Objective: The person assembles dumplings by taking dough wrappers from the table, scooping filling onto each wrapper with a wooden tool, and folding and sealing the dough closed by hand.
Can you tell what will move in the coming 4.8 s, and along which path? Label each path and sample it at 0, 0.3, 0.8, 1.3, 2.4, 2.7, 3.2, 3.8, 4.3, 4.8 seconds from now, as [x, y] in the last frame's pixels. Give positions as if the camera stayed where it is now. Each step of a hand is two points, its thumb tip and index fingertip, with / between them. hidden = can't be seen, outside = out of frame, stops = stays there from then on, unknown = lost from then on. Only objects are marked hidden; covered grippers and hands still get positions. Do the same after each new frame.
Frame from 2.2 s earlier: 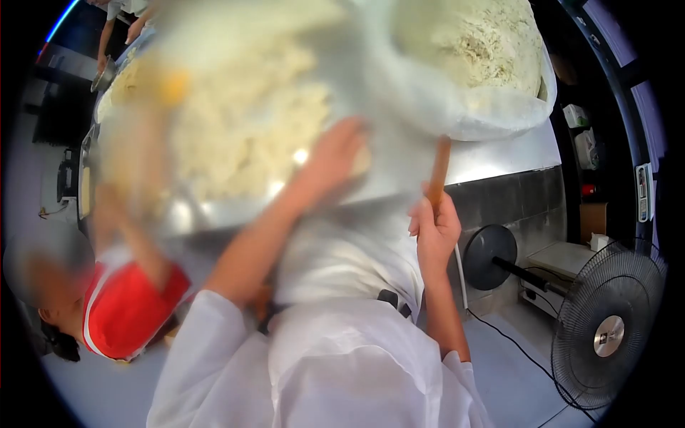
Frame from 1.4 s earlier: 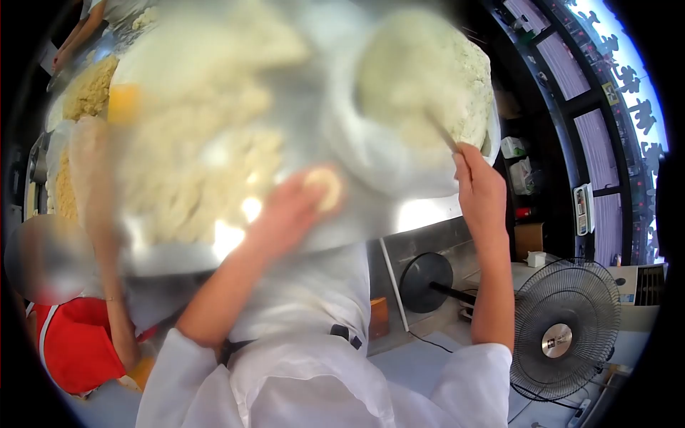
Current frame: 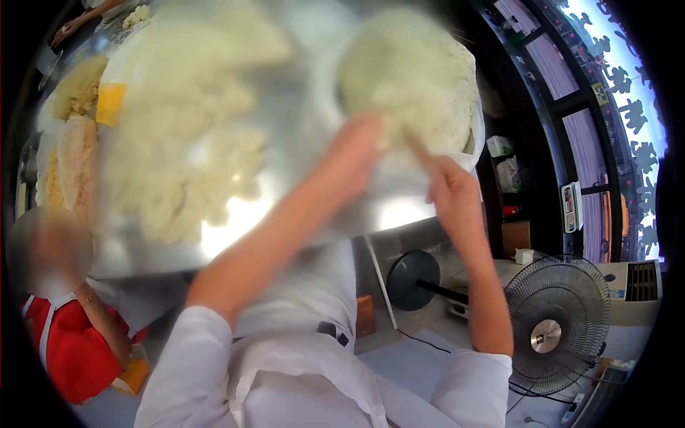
wooden filling spatula: [423, 154] [380, 173] [398, 200] [447, 150] [419, 157] [360, 192] hidden hidden [320, 170] [312, 179]
round dough wrapper: [380, 133] [358, 141] [313, 170] [319, 181] [326, 193] [303, 183] [289, 191] [253, 204] hidden hidden
left hand: [383, 113]/[393, 117] [355, 130]/[368, 131] [313, 167]/[321, 154] [300, 162]/[326, 159] [313, 178]/[335, 171] [292, 174]/[312, 166] [275, 186]/[286, 176] [233, 193]/[251, 181] [174, 158]/[170, 142] [250, 112]/[252, 110]
right hand: [428, 167]/[423, 168] [384, 208]/[389, 164] [399, 230]/[395, 204] [454, 164]/[456, 171] [425, 155]/[412, 166] [371, 199]/[356, 212] [321, 257]/[316, 221] [321, 242]/[315, 227] [317, 192]/[313, 179] [309, 191]/[313, 176]

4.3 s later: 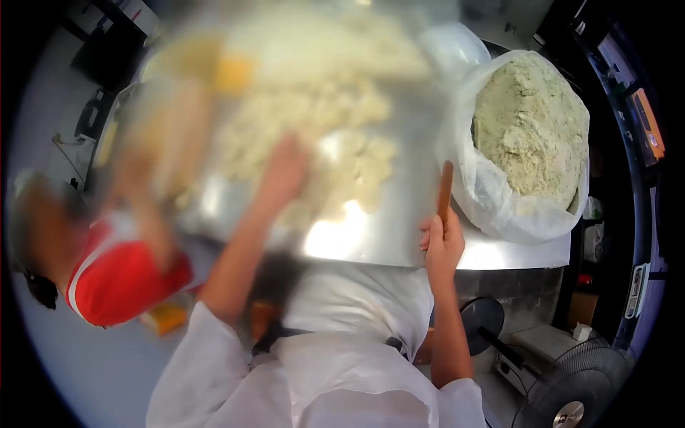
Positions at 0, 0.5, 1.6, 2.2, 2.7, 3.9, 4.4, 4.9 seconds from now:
wooden filling spatula: [444, 197] [433, 203] [463, 253] [461, 263] [467, 273] [567, 233] [589, 172] [557, 190]
round dough wrapper: hidden hidden hidden hidden [423, 222] [417, 258] [421, 256] [414, 258]
left hand: [302, 146]/[300, 129] [386, 123]/[388, 122] [424, 242]/[429, 219] [449, 223]/[446, 188] [420, 229]/[416, 218] [413, 243]/[425, 231] [416, 232]/[435, 236] [410, 239]/[425, 240]
right hand: [436, 217]/[435, 203] [427, 214]/[434, 201] [450, 269]/[456, 254] [447, 280]/[451, 264] [452, 293]/[456, 279] [565, 256]/[567, 249] [591, 179]/[595, 189] [559, 200]/[564, 204]

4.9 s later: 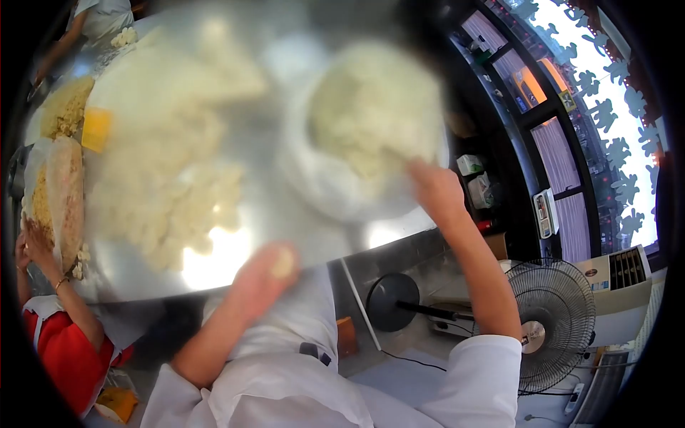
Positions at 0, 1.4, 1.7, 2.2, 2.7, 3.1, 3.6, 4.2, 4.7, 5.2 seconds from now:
wooden filling spatula: [406, 160] [395, 178] [386, 197] [351, 221] [403, 162] [392, 183] [365, 205] [292, 240] [256, 244] [265, 244]
round dough wrapper: [281, 263] [332, 192] [338, 190] [322, 187] [327, 205] [330, 207] [309, 199] [260, 211] [246, 223] [247, 221]
left hand: [271, 248]/[287, 244] [321, 179]/[337, 172] [329, 172]/[344, 171] [310, 173]/[327, 166] [310, 184]/[337, 183] [313, 183]/[339, 187] [289, 178]/[320, 178] [247, 205]/[259, 190] [226, 212]/[247, 199] [237, 211]/[250, 203]
right hand: [410, 168]/[417, 170] [395, 176]/[404, 196] [392, 197]/[391, 218] [368, 248]/[364, 225] [417, 170]/[418, 171] [400, 185]/[400, 203] [374, 209]/[367, 225] [299, 267]/[295, 244] [267, 256]/[255, 264] [276, 273]/[270, 240]

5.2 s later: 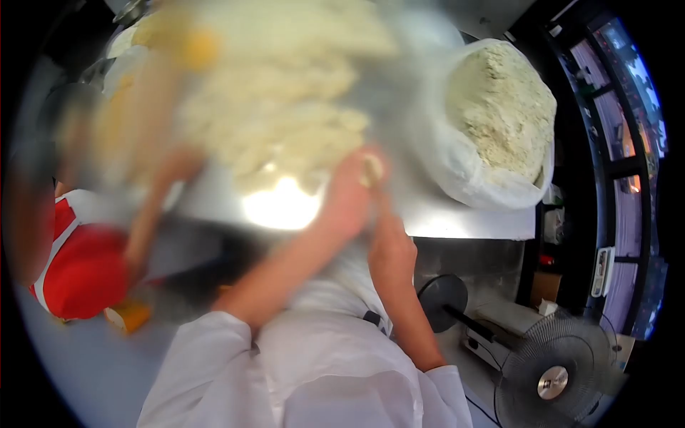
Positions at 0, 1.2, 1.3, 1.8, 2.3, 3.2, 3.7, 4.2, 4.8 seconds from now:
wooden filling spatula: [381, 198] [404, 172] [398, 173] [414, 179] [431, 221] [434, 231] [495, 214] [537, 166] [520, 161]
round dough wrapper: hidden hidden hidden hidden hidden [416, 201] [390, 196] [387, 205] [412, 193]
left hand: [365, 156]/[377, 153] [272, 115]/[261, 104] [276, 115]/[260, 107] [320, 120]/[325, 98] [407, 202]/[417, 176] [421, 213]/[425, 178] [381, 197]/[388, 184] [385, 195]/[391, 193] [411, 182]/[421, 178]
right hand: [381, 231]/[388, 195] [392, 194]/[391, 181] [386, 196]/[386, 188] [404, 196]/[407, 183] [418, 237]/[419, 223] [426, 244]/[431, 228] [484, 232]/[481, 221] [539, 177]/[543, 170] [525, 164]/[524, 175]

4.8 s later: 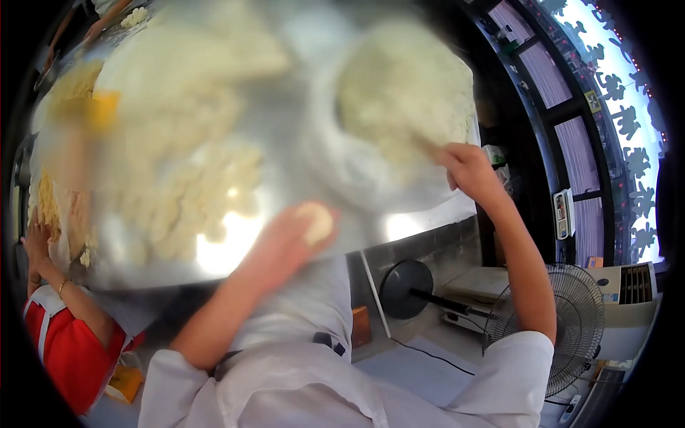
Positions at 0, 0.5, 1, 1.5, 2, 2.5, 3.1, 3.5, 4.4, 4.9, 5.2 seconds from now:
wooden filling spatula: [433, 151] [408, 163] [386, 185] [439, 157] [415, 179] [317, 217] [276, 243] [311, 231] [303, 191] [302, 191] [327, 210]
round dough wrapper: [314, 223] [376, 137] [362, 144] [344, 189] [339, 192] [297, 193] [263, 213] [241, 225] hidden hidden hidden
round dough wrapper: hidden hidden hidden hidden hidden hidden hidden hidden hidden [124, 144] [269, 199]
left hand: [308, 213]/[322, 202] [381, 122]/[386, 129] [355, 136]/[364, 129] [325, 170]/[350, 171] [319, 171]/[348, 174] [287, 187]/[301, 176] [238, 203]/[263, 191] [227, 217]/[241, 205] [140, 175]/[128, 170] [139, 152]/[130, 147] [262, 210]/[265, 188]
right hand: [440, 154]/[442, 164] [420, 165]/[415, 174] [397, 220]/[396, 186] [452, 173]/[449, 163] [422, 187]/[413, 193] [320, 253]/[321, 216] [290, 260]/[276, 262] [316, 244]/[303, 244] [297, 215]/[293, 206] [297, 217]/[294, 206] [315, 233]/[311, 223]

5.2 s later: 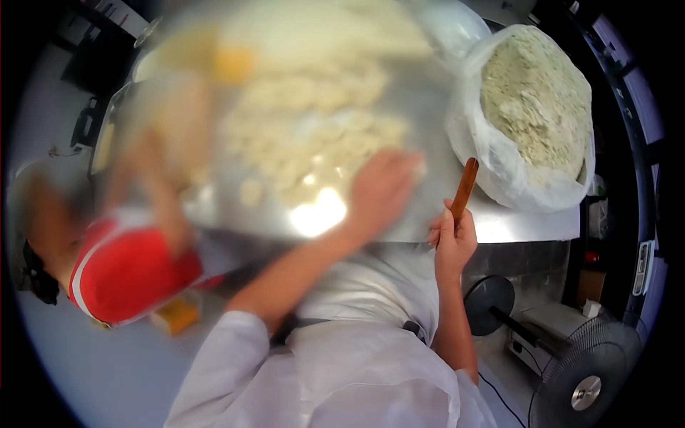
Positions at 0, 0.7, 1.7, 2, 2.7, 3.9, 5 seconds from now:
wooden filling spatula: [462, 194] [492, 237] [556, 186] [569, 152] [561, 156] [547, 161] [533, 167]
round dough wrapper: [416, 168] hidden [434, 203] [429, 210] [453, 209] [450, 212] [465, 188]
left hand: [406, 177]/[415, 155] [465, 215]/[457, 169] [437, 197]/[438, 188] [437, 210]/[442, 196] [456, 205]/[466, 193] [455, 203]/[464, 195] [462, 177]/[476, 169]
right hand: [447, 213]/[444, 203] [473, 255]/[472, 245] [560, 209]/[560, 201] [580, 171]/[580, 159] [568, 169]/[568, 179] [550, 164]/[549, 181] [534, 167]/[531, 184]

